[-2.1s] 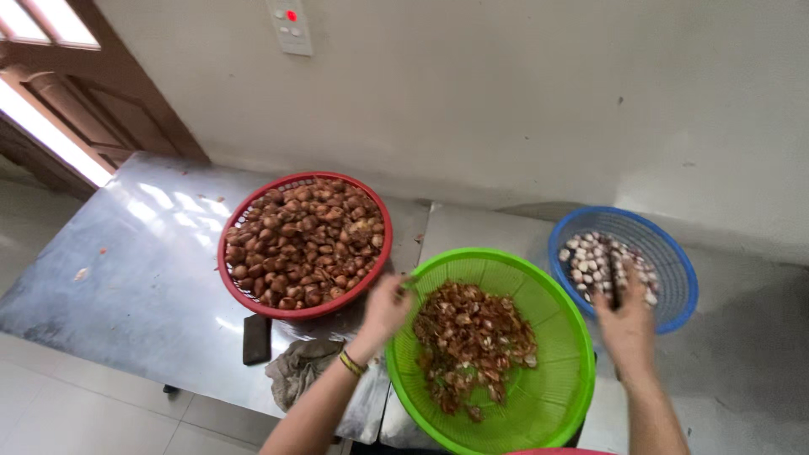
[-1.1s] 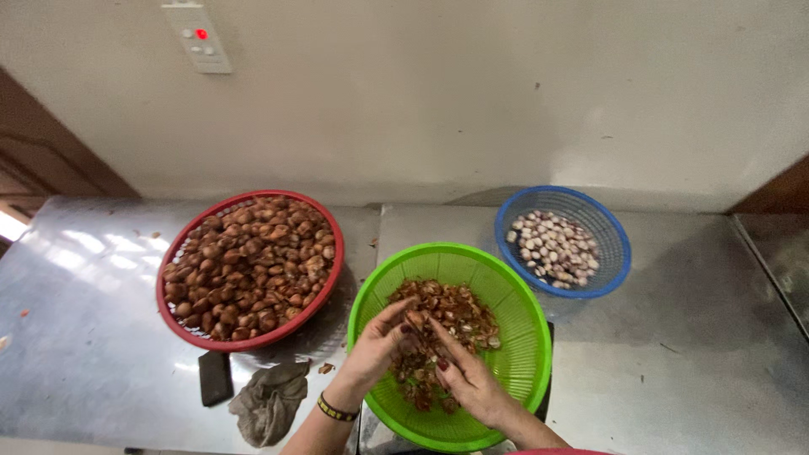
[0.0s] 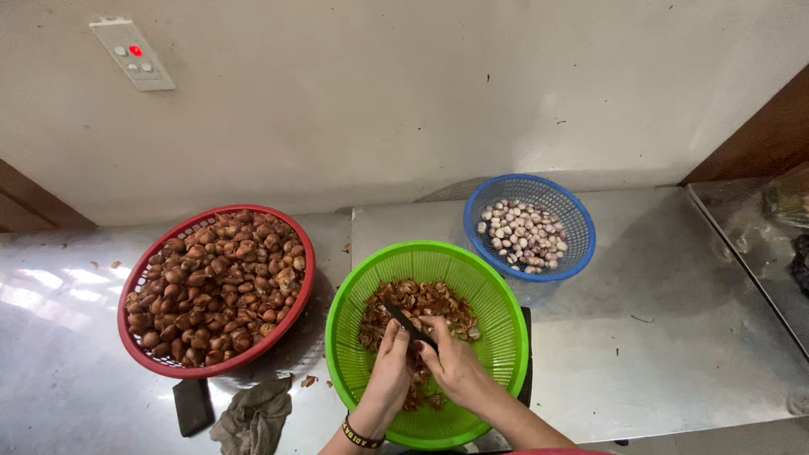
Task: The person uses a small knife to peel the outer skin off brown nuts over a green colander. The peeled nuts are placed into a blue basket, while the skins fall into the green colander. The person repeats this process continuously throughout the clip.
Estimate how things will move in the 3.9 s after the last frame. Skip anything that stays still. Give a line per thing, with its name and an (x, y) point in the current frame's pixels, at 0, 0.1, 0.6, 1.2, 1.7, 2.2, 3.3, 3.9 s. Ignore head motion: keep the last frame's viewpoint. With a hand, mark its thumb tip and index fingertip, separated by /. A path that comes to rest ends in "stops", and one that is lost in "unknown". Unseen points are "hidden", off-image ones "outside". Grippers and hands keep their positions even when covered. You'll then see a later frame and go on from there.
small dark-bladed knife: (421, 335) (421, 335) (448, 364) (434, 339) (445, 371) (451, 368) stops
small brown-skinned nut: (406, 331) (407, 331) (422, 327) (409, 326) (424, 326) (414, 333) (423, 335) (420, 331)
left hand: (403, 328)/(413, 321) (407, 331)/(415, 327) (413, 338)/(414, 323) (414, 327)/(416, 326) (423, 329)/(424, 321) (417, 335)/(414, 324) (422, 339)/(424, 334) (417, 336)/(421, 330)
right hand: (420, 342)/(424, 321) (421, 343)/(425, 324) (437, 331)/(432, 317) (434, 351)/(430, 323) (436, 336)/(427, 319) (451, 345)/(433, 321) (442, 351)/(431, 329) (454, 349)/(434, 327)

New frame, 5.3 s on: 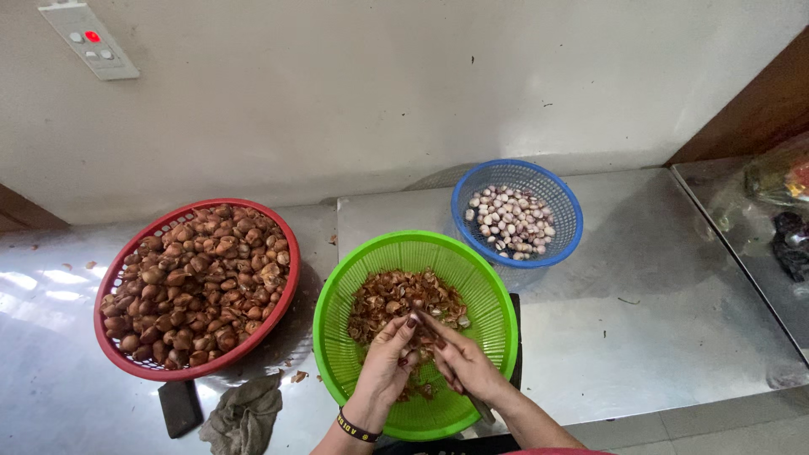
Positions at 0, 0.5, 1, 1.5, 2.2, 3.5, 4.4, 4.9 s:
small dark-bladed knife: (451, 364) (450, 361) (450, 359) (453, 365) (445, 371) (434, 330) (444, 353) (458, 351)
left hand: (408, 325)/(412, 321) (407, 324)/(412, 321) (409, 324)/(414, 316) (413, 325)/(416, 311) (407, 319)/(405, 311) (410, 323)/(416, 326) (405, 325)/(407, 298) (397, 318)/(400, 308)
right hand: (440, 345)/(429, 315) (443, 339)/(425, 315) (445, 335)/(427, 314) (441, 334)/(428, 308) (429, 343)/(425, 309) (426, 332)/(423, 317) (440, 334)/(424, 311) (448, 322)/(443, 297)

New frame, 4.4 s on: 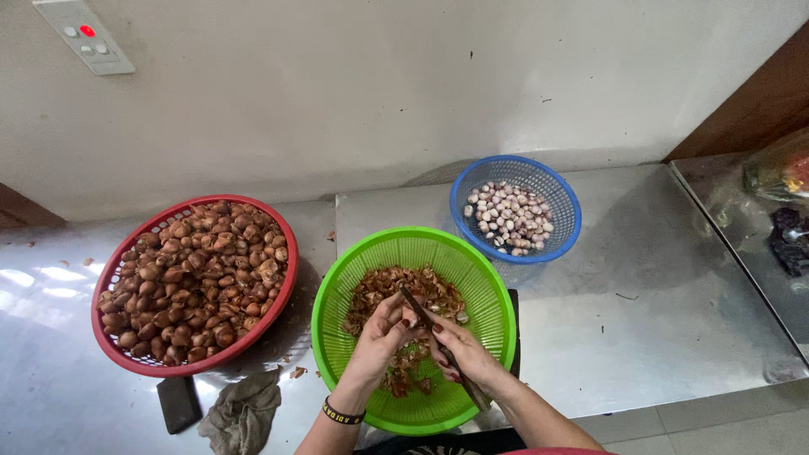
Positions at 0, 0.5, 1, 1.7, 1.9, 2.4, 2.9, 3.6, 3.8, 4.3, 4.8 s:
small dark-bladed knife: (442, 349) (457, 347) (437, 359) (440, 352) (442, 348) (459, 340) (431, 351) (432, 352) (438, 359) (451, 359) (449, 360)
left hand: (404, 322)/(406, 294) (395, 314)/(399, 304) (403, 316)/(401, 308) (403, 311)/(406, 296) (401, 319)/(410, 304) (392, 315)/(400, 301) (405, 320)/(402, 309) (403, 320)/(408, 311) (408, 324)/(410, 315) (404, 321)/(407, 311) (407, 325)/(403, 303)
right hand: (438, 330)/(423, 308) (446, 318)/(441, 293) (425, 338)/(424, 304) (436, 332)/(422, 309) (439, 328)/(423, 307) (452, 317)/(440, 298) (422, 347)/(423, 310) (429, 354)/(425, 313) (428, 347)/(424, 314) (442, 337)/(425, 311) (441, 337)/(421, 311)

